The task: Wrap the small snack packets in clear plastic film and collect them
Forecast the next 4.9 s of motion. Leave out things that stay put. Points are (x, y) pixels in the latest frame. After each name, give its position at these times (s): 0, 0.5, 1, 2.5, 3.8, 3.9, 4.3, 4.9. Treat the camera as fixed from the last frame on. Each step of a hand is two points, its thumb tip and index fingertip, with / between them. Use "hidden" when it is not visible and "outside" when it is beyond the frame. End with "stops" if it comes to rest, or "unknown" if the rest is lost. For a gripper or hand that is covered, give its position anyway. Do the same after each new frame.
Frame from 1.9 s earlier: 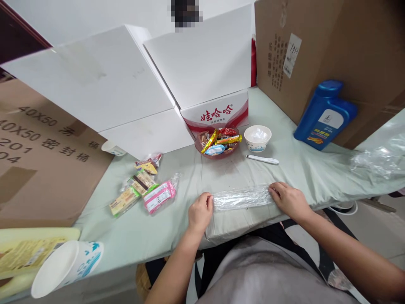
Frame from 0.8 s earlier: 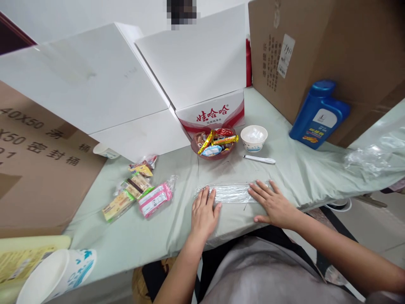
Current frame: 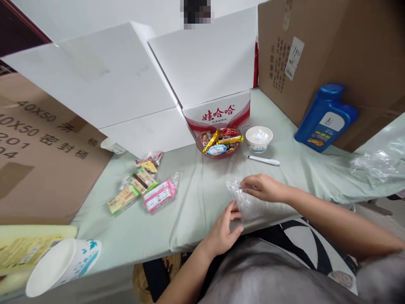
clear plastic film sheet: (244, 199) (240, 198) (240, 191) (237, 197) (233, 182) (233, 181) (231, 181) hidden
left hand: (240, 228)/(236, 200) (239, 224)/(244, 211) (235, 214)/(241, 205) (231, 214)/(236, 198) (229, 187)/(231, 184) (229, 187)/(230, 183) (224, 191)/(228, 186) (267, 143)/(259, 141)
right hand: (244, 191)/(239, 192) (230, 185)/(230, 179) (233, 177)/(236, 174) (235, 188)/(235, 178) (237, 175)/(236, 172) (238, 173)/(236, 171) (237, 175)/(236, 176) (239, 175)/(238, 173)

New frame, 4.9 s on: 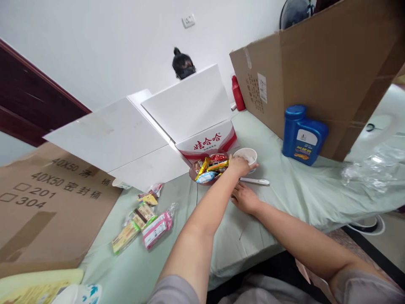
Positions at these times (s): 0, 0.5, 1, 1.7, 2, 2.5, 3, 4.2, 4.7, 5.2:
clear plastic film sheet: (158, 226) (158, 226) (166, 217) (213, 215) (216, 216) (218, 209) (215, 213) (222, 237) (220, 231) (219, 226)
pink snack packet: (155, 230) (155, 230) (166, 221) (216, 220) (219, 221) (223, 212) (219, 212) (221, 213) (225, 212) (179, 171)
white utility knife: (256, 181) (256, 181) (256, 181) (254, 181) (236, 189) (232, 205) (226, 210) (256, 184) stops
left hand: (254, 163)/(247, 162) (205, 175)/(204, 168) (172, 220)/(172, 202) (203, 221)/(207, 221) (210, 220)/(213, 221) (227, 220)/(225, 210) (219, 216)/(209, 203) (204, 227)/(207, 217) (228, 224)/(220, 200) (189, 175)/(179, 171)
right hand: (232, 198)/(231, 197) (240, 186)/(242, 184) (245, 184)/(247, 179) (245, 185)/(246, 181) (237, 192)/(234, 190) (233, 208)/(226, 206) (232, 207)/(225, 208) (233, 200)/(223, 192) (235, 198)/(225, 193) (234, 201)/(227, 197)

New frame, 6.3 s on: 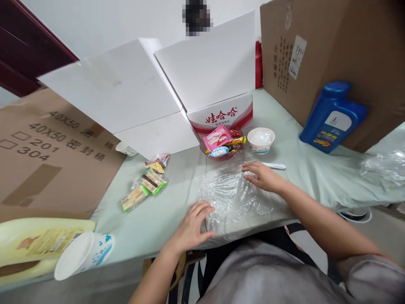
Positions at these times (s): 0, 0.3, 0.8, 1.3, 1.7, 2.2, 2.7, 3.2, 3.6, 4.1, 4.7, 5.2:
clear plastic film sheet: (233, 196) (234, 198) (238, 198) (238, 197) (239, 197) (236, 199) (239, 202) (234, 202) (240, 202) (251, 203) (243, 196) (241, 187)
left hand: (212, 226)/(213, 211) (209, 237)/(215, 236) (204, 198)/(204, 192) (212, 197)/(213, 190) (236, 215)/(235, 195) (217, 233)/(215, 210) (207, 214)/(210, 213) (204, 199)/(203, 194) (236, 216)/(230, 195) (251, 232)/(256, 211) (247, 229)/(251, 211) (233, 210)/(239, 200)
right hand: (245, 180)/(240, 174) (273, 225)/(260, 216) (268, 182)/(263, 181) (261, 181)/(262, 178) (251, 192)/(249, 178) (276, 224)/(267, 202) (277, 196)/(272, 197) (262, 199)/(261, 188) (264, 223)/(256, 200) (281, 226)/(272, 230) (235, 183)/(234, 179) (237, 174)/(238, 173)

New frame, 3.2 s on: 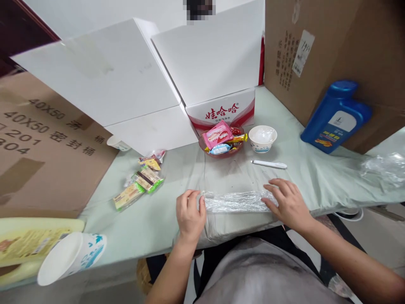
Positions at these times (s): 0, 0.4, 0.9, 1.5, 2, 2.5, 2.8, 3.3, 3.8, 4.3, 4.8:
clear plastic film sheet: (235, 202) (240, 201) (252, 203) (243, 194) (241, 186) (241, 186) (239, 181) (236, 176) (239, 175) (242, 154) hidden
left hand: (203, 198)/(202, 193) (235, 215)/(229, 194) (251, 231)/(256, 211) (247, 229)/(251, 210) (233, 209)/(239, 200) (235, 200)/(240, 201) (230, 177)/(233, 177) (231, 177)/(227, 169) (231, 181)/(235, 178) (222, 175)/(223, 173) (223, 176)/(224, 173)
right hand: (263, 199)/(262, 187) (263, 222)/(256, 199) (284, 227)/(275, 231) (235, 181)/(233, 177) (237, 172)/(237, 171) (241, 193)/(236, 182) (241, 174)/(237, 175) (237, 173)/(236, 168) (242, 167)/(240, 165) (250, 155)/(244, 156) (260, 139)/(260, 138)

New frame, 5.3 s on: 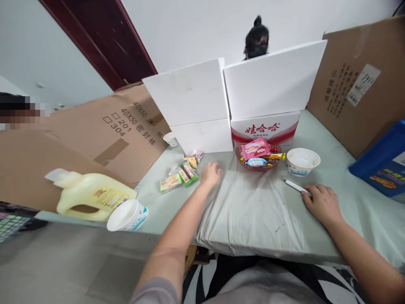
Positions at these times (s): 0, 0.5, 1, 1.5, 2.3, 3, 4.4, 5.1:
green-edged cracker packet: (188, 174) (207, 192) (241, 182) (263, 203) (257, 201) (269, 196) (270, 197) (257, 167)
clear plastic film sheet: (188, 174) (207, 192) (242, 182) (262, 202) (257, 200) (267, 209) (265, 218) (261, 211)
white utility knife: (297, 187) (299, 187) (299, 188) (270, 196) (325, 203) stops
left hand: (218, 170)/(219, 166) (207, 182)/(201, 177) (238, 180)/(235, 176) (252, 203)/(251, 194) (247, 202)/(248, 196) (245, 228)/(251, 239) (255, 195)/(256, 186) (250, 175)/(254, 158)
right hand: (303, 191)/(303, 189) (303, 191)/(303, 189) (303, 192)/(302, 189) (280, 199)/(275, 197) (272, 201)/(269, 196) (298, 208)/(293, 202) (287, 194)/(284, 179) (281, 191)/(277, 190)

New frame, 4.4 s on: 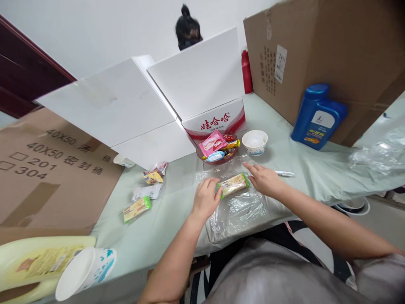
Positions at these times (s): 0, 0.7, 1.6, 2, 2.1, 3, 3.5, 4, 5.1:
green-edged cracker packet: (233, 185) (214, 163) (221, 144) (216, 145) (216, 145) (213, 146) stops
clear plastic film sheet: (235, 205) (233, 200) (231, 198) (233, 198) (235, 198) (232, 193) (243, 197) (241, 204) (235, 201)
left hand: (222, 188)/(221, 179) (212, 171)/(210, 154) (215, 153)/(216, 144) (216, 159)/(215, 148) (216, 161)/(215, 150) (218, 238)/(221, 231) (219, 239)/(222, 232) (217, 235)/(221, 230) (206, 198)/(205, 195)
right hand: (249, 176)/(244, 163) (246, 174)/(243, 174) (246, 174)/(244, 175) (246, 174)/(244, 174) (246, 174)/(244, 174) (269, 214)/(260, 202) (280, 209)/(278, 209) (273, 205)/(271, 207) (262, 186)/(262, 183)

